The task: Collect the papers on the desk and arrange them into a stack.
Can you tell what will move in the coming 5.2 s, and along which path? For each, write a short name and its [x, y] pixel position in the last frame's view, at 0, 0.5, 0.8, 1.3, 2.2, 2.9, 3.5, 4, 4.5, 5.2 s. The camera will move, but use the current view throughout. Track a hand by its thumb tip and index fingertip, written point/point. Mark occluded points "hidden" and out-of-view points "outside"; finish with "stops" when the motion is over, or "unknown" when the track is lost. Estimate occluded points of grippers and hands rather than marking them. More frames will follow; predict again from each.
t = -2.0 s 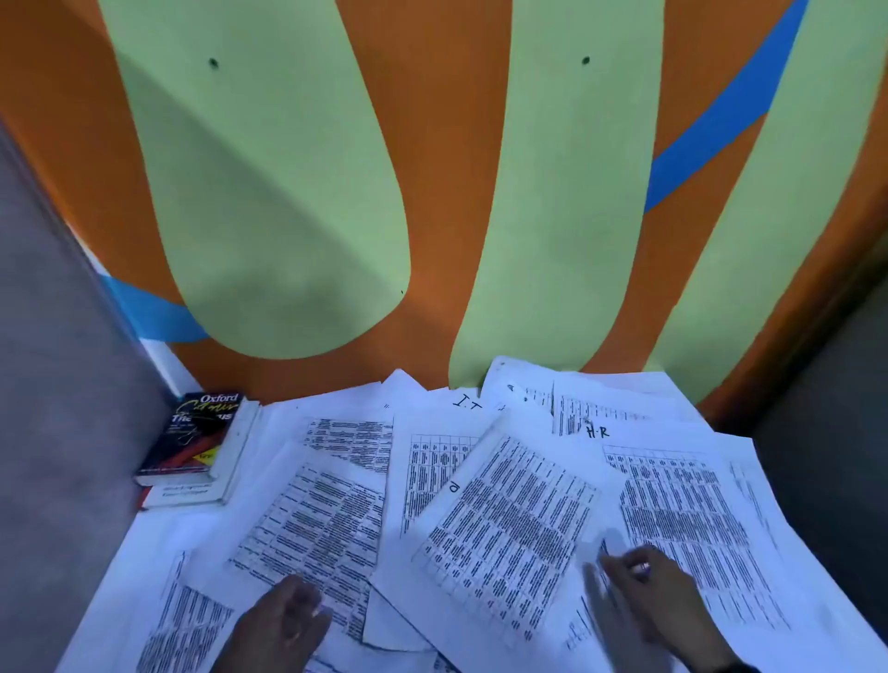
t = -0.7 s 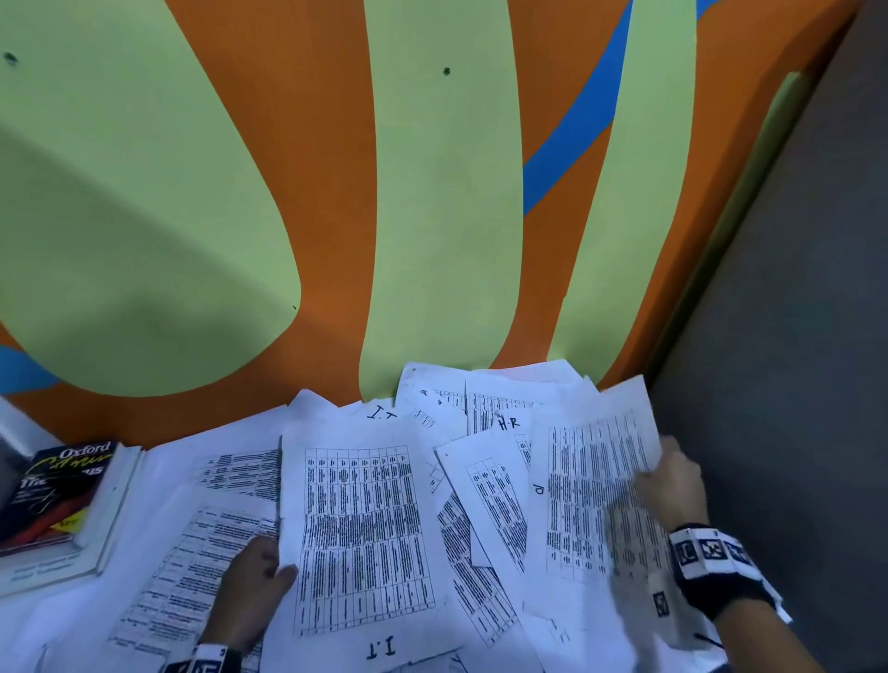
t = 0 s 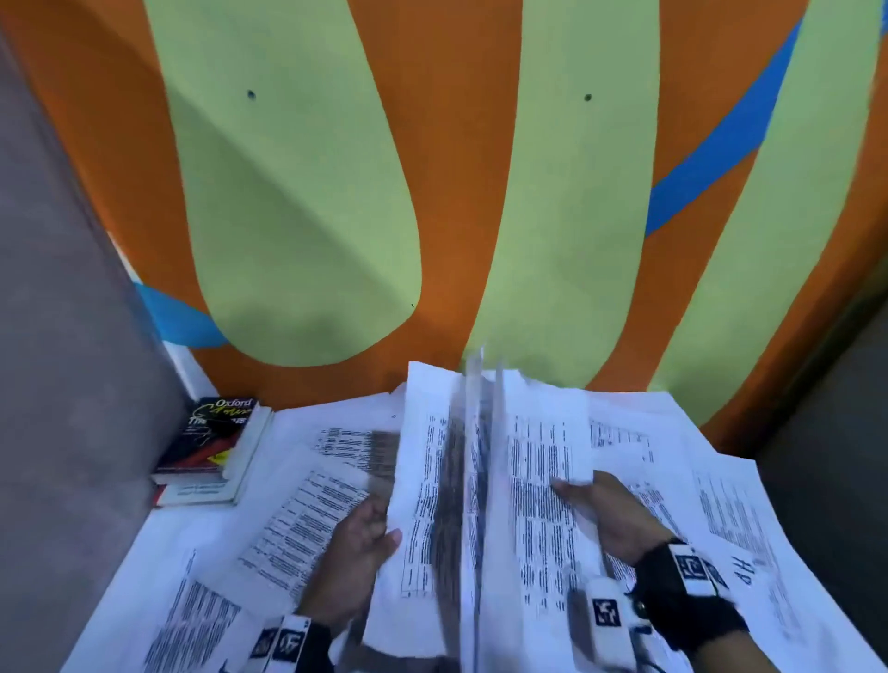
stack of printed papers: [427, 513] [439, 405] [427, 446] [423, 441] [300, 429] [87, 517] [41, 557] [39, 564] [38, 543] [311, 491]
bunch of printed table sheets: [647, 540] [647, 540] [647, 540] [647, 540] [654, 550] [351, 578] [335, 583] outside [345, 614] hidden
left hand: [400, 529]/[394, 500] [377, 417]/[351, 389] [368, 432]/[357, 415] [387, 447]/[374, 456] [280, 451]/[274, 471] [46, 560]/[56, 611] outside outside outside [148, 519]/[200, 514]
right hand: [543, 484]/[544, 488] [493, 405]/[504, 373] [486, 431]/[495, 394] [476, 442]/[489, 406] [703, 534]/[716, 528] [394, 507]/[411, 503] [397, 503]/[392, 500] [416, 586]/[426, 582] [419, 524]/[448, 527] [391, 445]/[392, 446]

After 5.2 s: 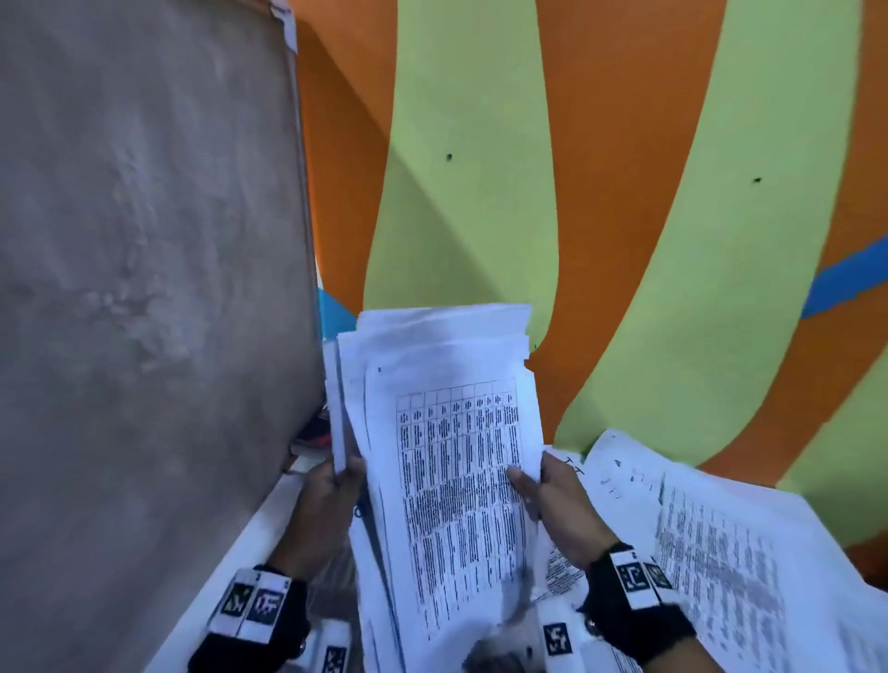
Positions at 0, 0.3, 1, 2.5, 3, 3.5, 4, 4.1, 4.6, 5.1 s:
stack of printed papers: [447, 486] [458, 430] [490, 478] [468, 437] [456, 439] [451, 443] [461, 440] [454, 441] [413, 449] [385, 458]
bunch of printed table sheets: [719, 569] [719, 569] [719, 569] [683, 582] [701, 597] [719, 609] [755, 558] [772, 529] [579, 513] [551, 513]
left hand: [353, 466]/[362, 479] [422, 443]/[396, 475] [455, 478]/[439, 493] [448, 424]/[444, 416] [435, 431]/[414, 434] [426, 444]/[398, 452] [439, 438]/[418, 471] [432, 436]/[406, 472] [386, 442]/[374, 445] [350, 448]/[338, 457]
right hand: [510, 467]/[513, 467] [525, 436]/[537, 437] [543, 411]/[569, 356] [762, 562]/[839, 562] [805, 592]/[809, 592] [753, 621]/[847, 623] [809, 525]/[827, 551] [838, 499]/[849, 521] [640, 573]/[655, 547] [602, 500]/[619, 502]

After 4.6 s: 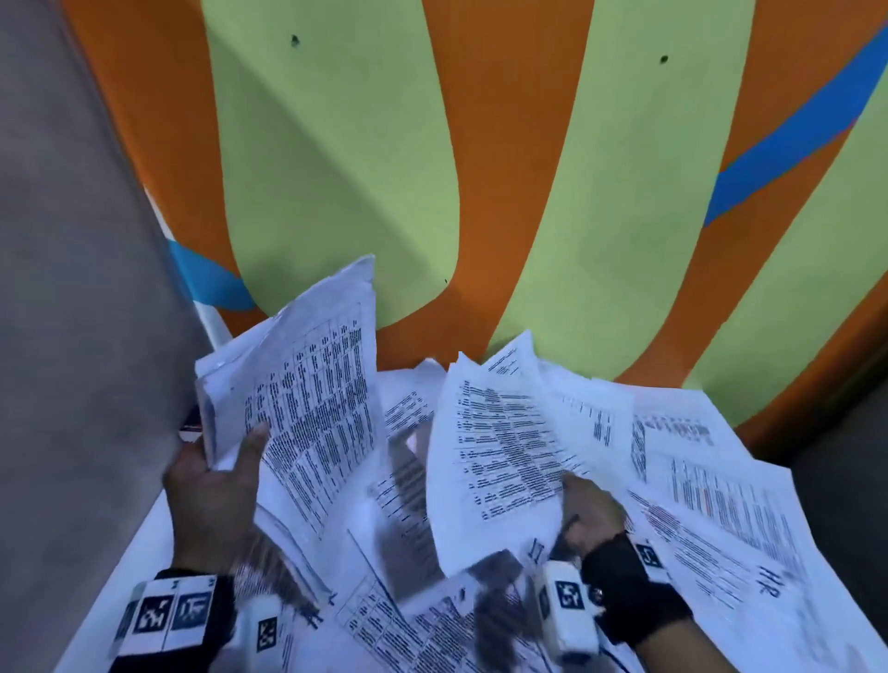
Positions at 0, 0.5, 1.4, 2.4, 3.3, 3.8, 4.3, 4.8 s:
stack of printed papers: [305, 423] [277, 437] [417, 432] [405, 434] [418, 399] [351, 390] [351, 402] [345, 401]
bunch of printed table sheets: [502, 451] [475, 464] hidden hidden hidden hidden hidden hidden
printed sheets marked Admin: hidden hidden hidden hidden hidden [560, 517] [581, 500] [553, 501]
left hand: [267, 423]/[255, 428] [228, 435]/[218, 447] [365, 403]/[354, 387] [377, 385]/[332, 332] [375, 392]/[360, 393] [326, 411]/[305, 453] [330, 416]/[319, 432] [323, 420]/[311, 426]
right hand: [564, 494]/[578, 465] [523, 435]/[539, 436] [483, 366]/[498, 335] [485, 366]/[510, 269] [484, 387]/[498, 353] [578, 525]/[635, 483] [627, 491]/[637, 510] [591, 530]/[602, 538]

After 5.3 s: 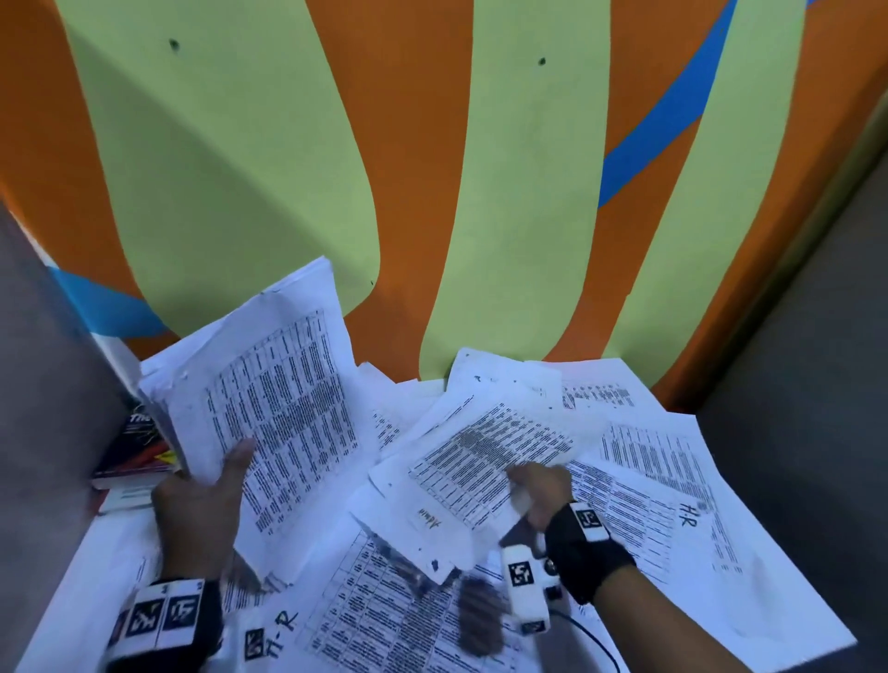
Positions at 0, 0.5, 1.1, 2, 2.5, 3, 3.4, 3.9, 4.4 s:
stack of printed papers: [275, 416] [239, 425] [209, 449] [306, 394] [400, 397] [393, 422] [384, 426] [381, 422] [312, 431]
printed sheets marked Admin: [486, 461] [486, 419] [505, 452] [523, 321] hidden hidden hidden hidden hidden
printed sheets marked H-R: [409, 617] [409, 617] [409, 617] [409, 617] [409, 617] [409, 617] [409, 617] [409, 617] [388, 601]
left hand: [256, 442]/[239, 463] [214, 437]/[194, 454] [176, 474]/[156, 499] [263, 385]/[256, 390] [334, 394]/[327, 382] [353, 423]/[329, 408] [345, 415]/[324, 397] [342, 413]/[312, 396] [262, 406]/[248, 459]
right hand: [509, 475]/[513, 474] [526, 392]/[533, 393] [544, 453]/[555, 454] [547, 335]/[580, 351] [456, 380]/[467, 348] [449, 381]/[484, 323] [440, 321]/[443, 282] [431, 379]/[437, 350] [428, 531]/[438, 482]

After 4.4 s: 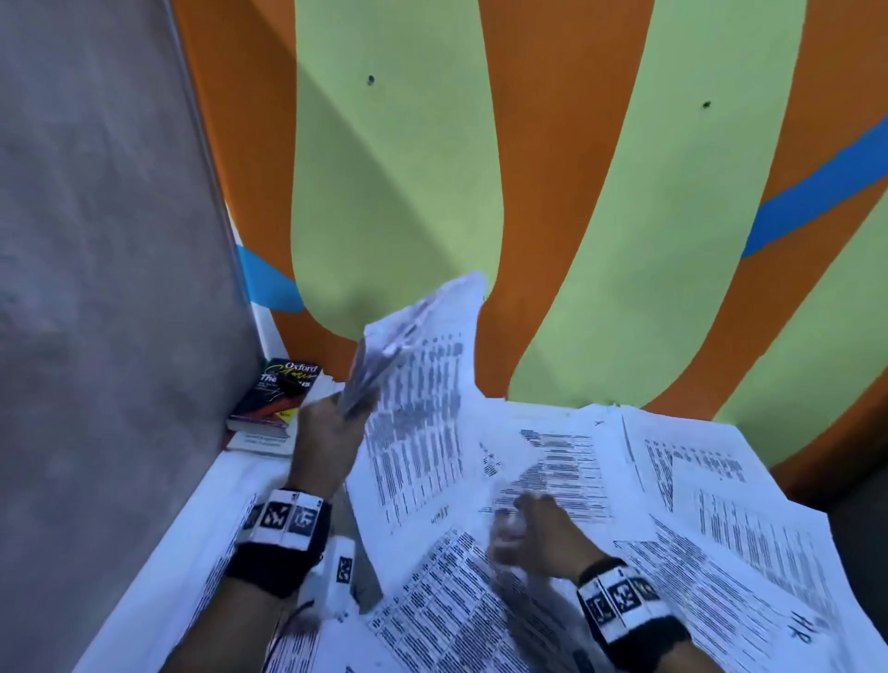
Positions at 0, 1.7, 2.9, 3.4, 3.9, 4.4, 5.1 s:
stack of printed papers: [413, 423] [166, 474] [174, 460] [280, 433] [309, 430] [350, 403] [487, 389]
printed sheets marked H-R: [451, 604] [396, 463] [484, 475] [546, 480] [553, 459] [616, 319] hidden
left hand: [377, 391]/[357, 434] [91, 490]/[99, 503] [105, 468]/[100, 528] [225, 427]/[221, 439] [257, 427]/[252, 459] [307, 381]/[299, 406] [399, 331]/[432, 350]
right hand: [496, 551]/[512, 505] [472, 441]/[470, 444] [498, 495]/[503, 507] [533, 497]/[544, 509] [553, 486]/[550, 496] [617, 360]/[626, 349] [553, 371]/[564, 367]

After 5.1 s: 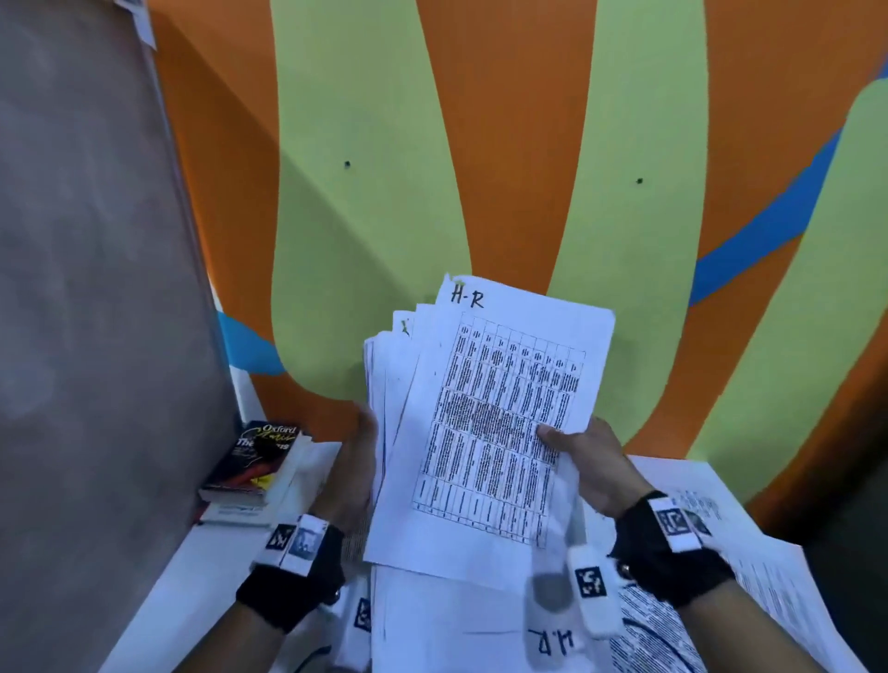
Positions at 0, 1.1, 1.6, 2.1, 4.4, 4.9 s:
stack of printed papers: [465, 444] [499, 486] [495, 473] [444, 441] [308, 399] [276, 422]
printed sheets marked IT: outside outside outside outside [516, 526] [488, 489]
left hand: [377, 394]/[410, 408] [469, 480]/[450, 461] [457, 463]/[441, 455] [406, 434]/[385, 467] [281, 407]/[272, 443] [253, 429]/[245, 433]
right hand: [526, 422]/[538, 417] [561, 474]/[584, 429] [553, 467]/[568, 450] [471, 607]/[490, 557] [556, 551]/[561, 559] [556, 477]/[557, 472]

